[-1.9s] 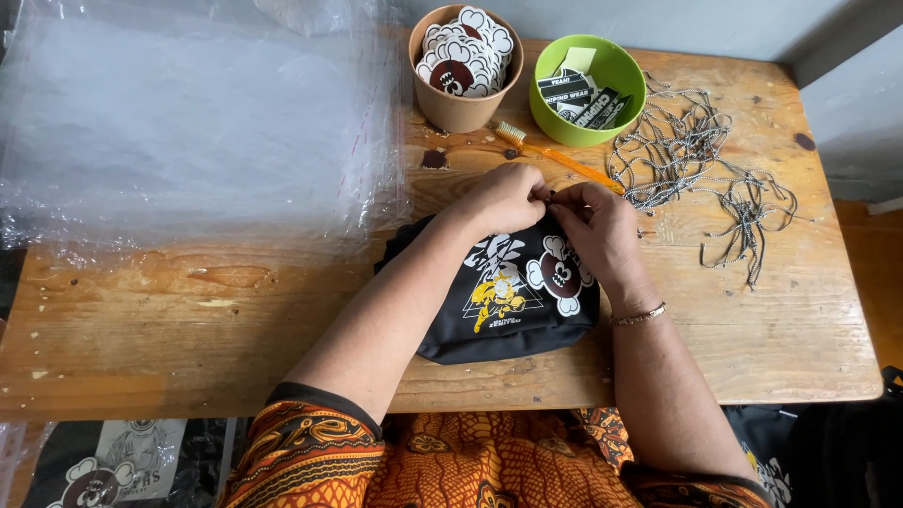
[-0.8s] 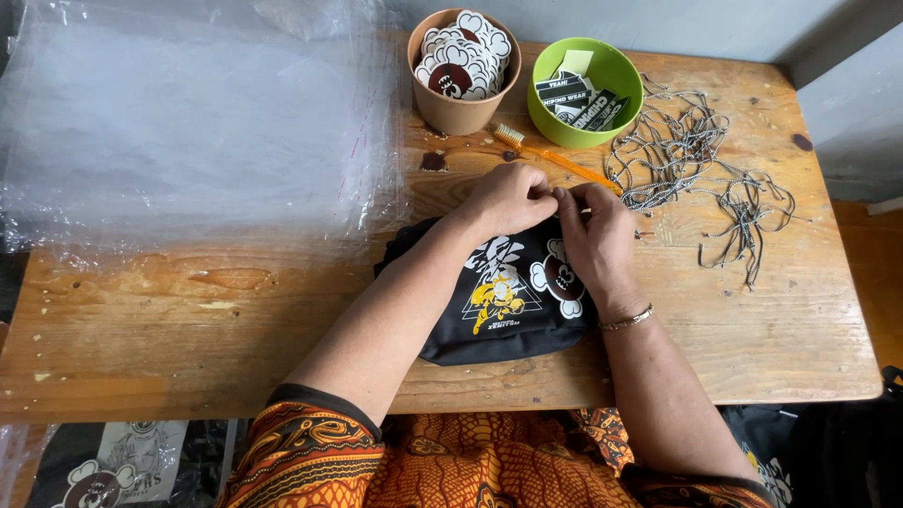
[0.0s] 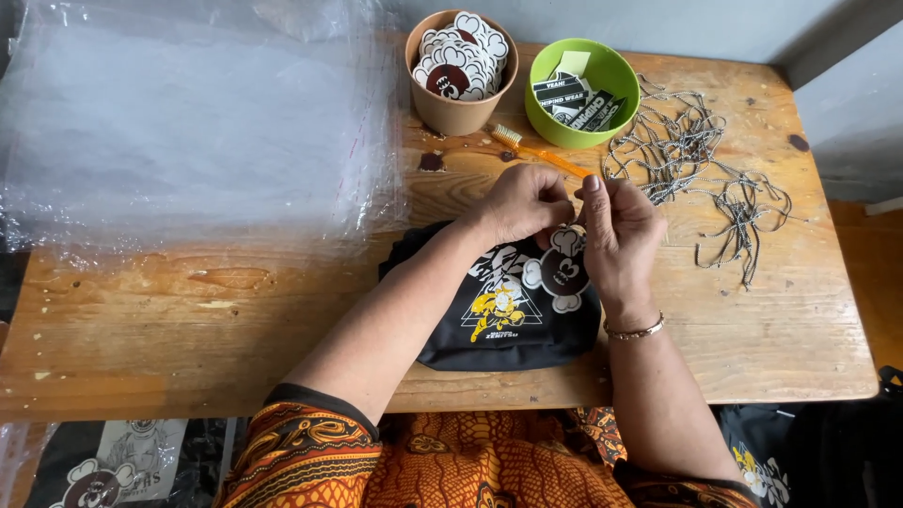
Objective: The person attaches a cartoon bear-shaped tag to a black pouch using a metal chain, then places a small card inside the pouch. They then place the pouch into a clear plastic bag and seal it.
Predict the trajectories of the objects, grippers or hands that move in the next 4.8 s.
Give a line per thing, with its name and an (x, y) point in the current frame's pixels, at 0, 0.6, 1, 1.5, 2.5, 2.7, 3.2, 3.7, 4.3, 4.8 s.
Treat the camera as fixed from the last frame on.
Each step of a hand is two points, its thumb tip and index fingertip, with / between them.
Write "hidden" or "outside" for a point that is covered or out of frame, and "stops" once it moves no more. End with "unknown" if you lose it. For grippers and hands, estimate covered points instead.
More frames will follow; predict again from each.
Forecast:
cartoon bear-shaped tag: (562, 270) (592, 264) (592, 262) (591, 208) (588, 194) (587, 191) (585, 188) (581, 187) stops
short metal chain: (576, 206) (593, 213) (596, 211) (569, 187) stops
left hand: (575, 211)/(569, 213) (587, 242)/(589, 227) (592, 248)/(592, 245) (571, 205)/(575, 197) (562, 182)/(564, 180) (571, 183)/(568, 183) (572, 184)/(571, 180) (569, 185)/(570, 184) (575, 199)/(561, 203) (568, 190)/(559, 196)
right hand: (588, 177)/(575, 201) (618, 145)/(592, 174) (619, 138)/(599, 164) (574, 185)/(576, 185) (564, 198)/(560, 204) (549, 214)/(555, 214) (563, 204)/(560, 218) (568, 202)/(557, 215) (572, 194)/(564, 201) (568, 191)/(564, 205)

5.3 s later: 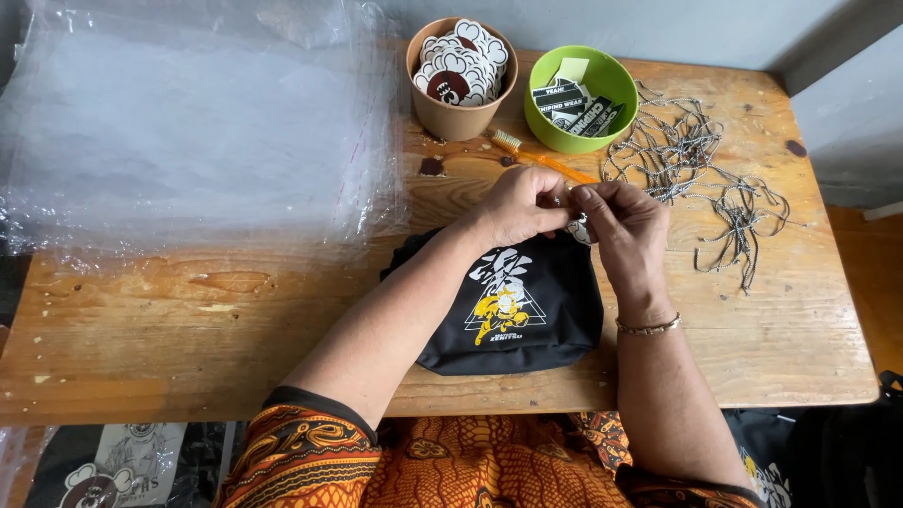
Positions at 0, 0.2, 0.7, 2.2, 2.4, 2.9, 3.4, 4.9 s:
cartoon bear-shaped tag: (580, 227) (576, 227) hidden (575, 192) stops
left hand: (576, 215)/(567, 210) (576, 212)/(564, 210) (566, 204)/(560, 201) (574, 177)/(564, 195) (567, 177)/(553, 209) (558, 200)/(561, 208) (556, 206)/(560, 198) (566, 198)/(567, 187)
right hand: (580, 186)/(576, 201) (590, 182)/(581, 191) (565, 218)/(553, 207) (562, 202)/(562, 210) (558, 216)/(563, 217) (562, 210)/(565, 202) (557, 213)/(564, 204) (556, 211)/(553, 222)

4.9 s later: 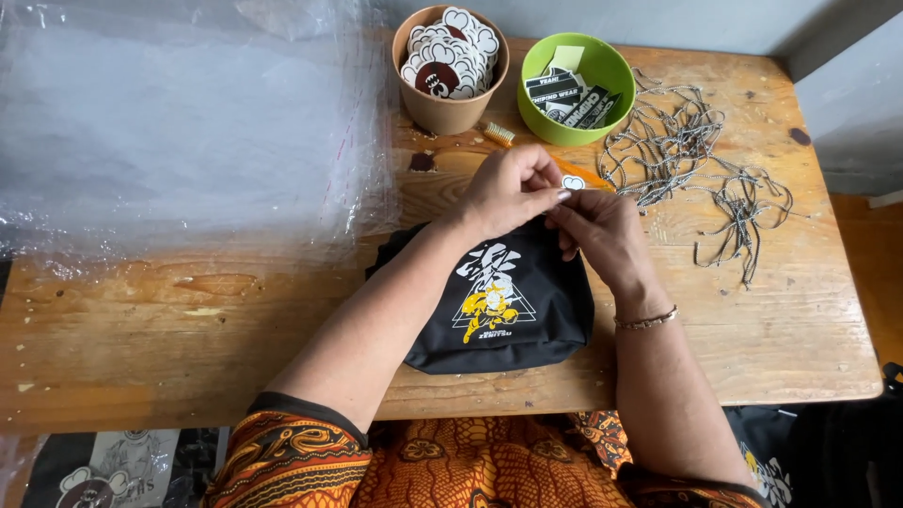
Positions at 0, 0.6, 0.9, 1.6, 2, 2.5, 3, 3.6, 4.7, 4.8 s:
black printed pouch: (484, 298) (484, 298) (484, 298) (484, 298) (484, 298) (484, 298) (484, 298) (485, 303) (463, 310) (457, 311)
cartoon bear-shaped tag: (571, 186) (573, 186) (574, 186) (565, 230) (562, 234) (568, 219) (571, 208) (580, 221) (555, 268) (547, 273)
short metal chain: (560, 198) (563, 194) (566, 196) (555, 206) (550, 206) (551, 206) (559, 236) hidden (542, 249) (542, 249)
left hand: (562, 195)/(562, 183) (569, 203)/(578, 193) (564, 201)/(561, 200) (548, 200)/(560, 199) (552, 206)/(557, 206) (547, 194)/(542, 204) (547, 194)/(539, 196) (554, 247)/(546, 211) (558, 296)/(523, 213) (559, 324)/(509, 221)
right hand: (552, 208)/(548, 219) (564, 197)/(556, 226) (569, 197)/(560, 221) (563, 209)/(559, 202) (558, 211)/(556, 207) (565, 212)/(564, 206) (585, 203)/(593, 197) (571, 219)/(574, 176) (575, 259)/(566, 228) (562, 275)/(559, 239)

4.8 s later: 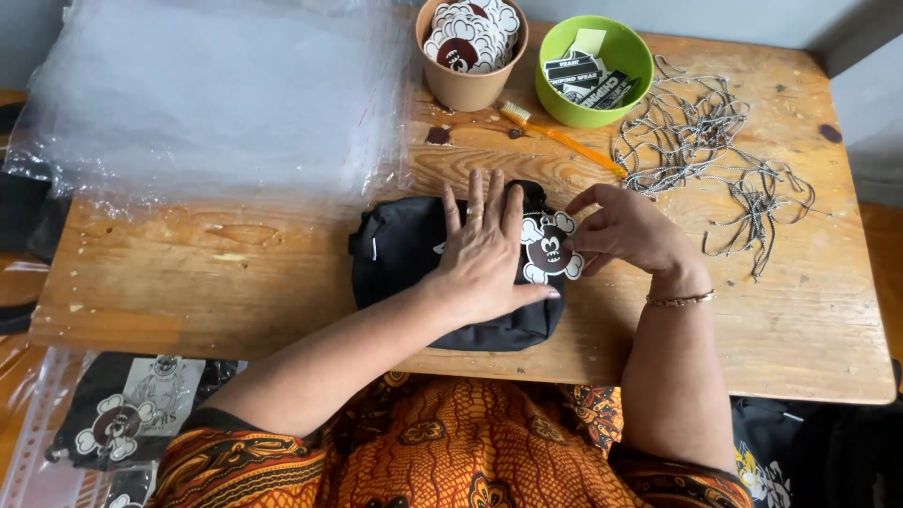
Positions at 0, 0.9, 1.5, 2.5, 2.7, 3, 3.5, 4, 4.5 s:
black printed pouch: (457, 271) (472, 267) (489, 257) stops
cartoon bear-shaped tag: (552, 248) (550, 243) (561, 235) (572, 234) stops
short metal chain: (543, 219) hidden hidden hidden hidden (568, 201) stops
left hand: (554, 291)/(515, 190) (566, 305)/(548, 212) (580, 288)/(541, 205) (555, 258)/(551, 198) (556, 258)/(550, 197) (559, 266)/(559, 211) (567, 302)/(568, 227) (563, 297)/(531, 208) (561, 296)/(535, 209)
right hand: (565, 249)/(566, 216) (564, 238)/(578, 220) (566, 208)/(597, 186) (553, 219)/(558, 185) (552, 226)/(555, 194) (577, 204)/(574, 187) (609, 93)/(609, 90) (595, 96)/(586, 72) (569, 96)/(580, 72)

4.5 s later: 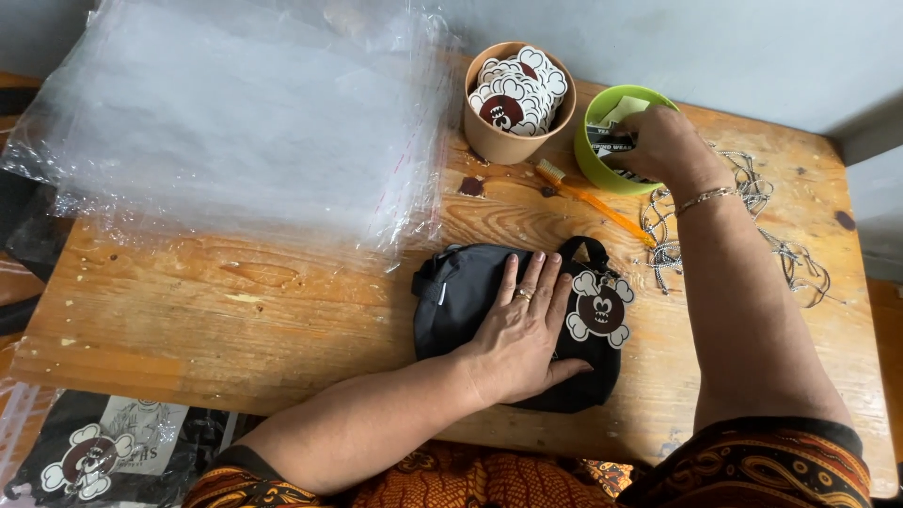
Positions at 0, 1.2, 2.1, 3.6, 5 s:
small square printed card: hidden hidden (651, 131) (553, 282) (507, 356)
left hand: (591, 372)/(568, 277) (588, 371)/(568, 277) (594, 364)/(570, 276) (547, 279)/(546, 282) (498, 360)/(497, 339)
right hand: (603, 159)/(615, 136) (610, 167)/(617, 161) (654, 114)/(661, 116) (569, 291)/(568, 281) (520, 369)/(510, 341)

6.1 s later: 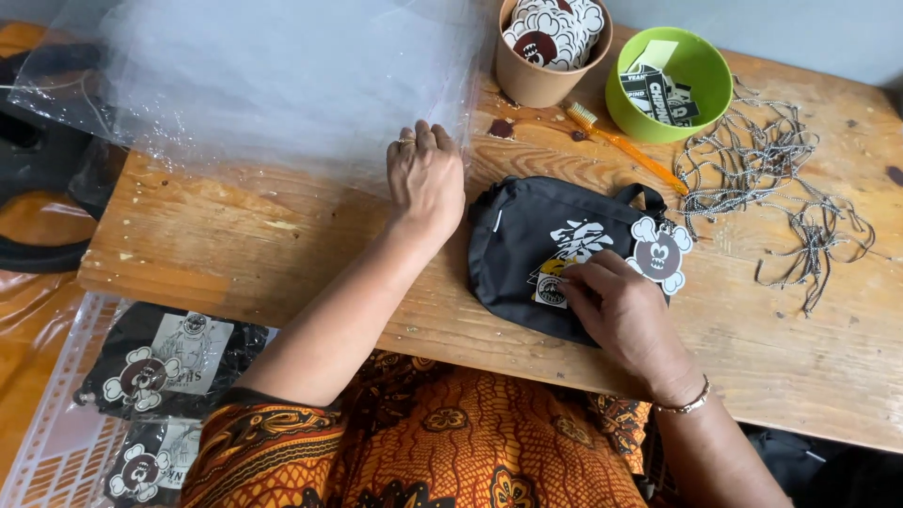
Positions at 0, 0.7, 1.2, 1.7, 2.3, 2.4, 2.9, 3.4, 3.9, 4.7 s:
black printed pouch: (567, 260) (567, 260) (567, 260) (567, 260) (575, 265) (572, 266) (570, 268) (586, 254) (555, 259) (558, 263)
cartoon bear-shaped tag: (657, 255) (657, 255) (657, 255) (657, 255) (657, 255) (664, 265) (659, 269) (679, 283) (650, 276) (655, 271)
small square printed card: (552, 291) (553, 291) (553, 291) (553, 291) (553, 291) (552, 292) (545, 293) (566, 277) (536, 287) (537, 289)
clear plastic bag: (282, 82) (381, 187) (452, 210) (418, 206) (392, 192) (392, 189) (380, 188) (348, 176) (349, 183) (355, 189)
left hand: (444, 159)/(433, 132) (539, 205)/(536, 220) (580, 274)/(561, 253) (588, 272)/(550, 186) (510, 192)/(525, 164) (506, 193)/(522, 164) (497, 189)/(508, 164) (465, 152)/(469, 121) (493, 161)/(489, 146) (486, 167)/(490, 165)
right hand: (564, 289)/(563, 276) (625, 246)/(620, 238) (580, 226)/(574, 223) (567, 237)/(549, 209) (605, 240)/(603, 184) (590, 244)/(593, 188) (563, 248)/(553, 182) (598, 236)/(592, 211) (569, 236)/(557, 204) (554, 233)/(538, 206)

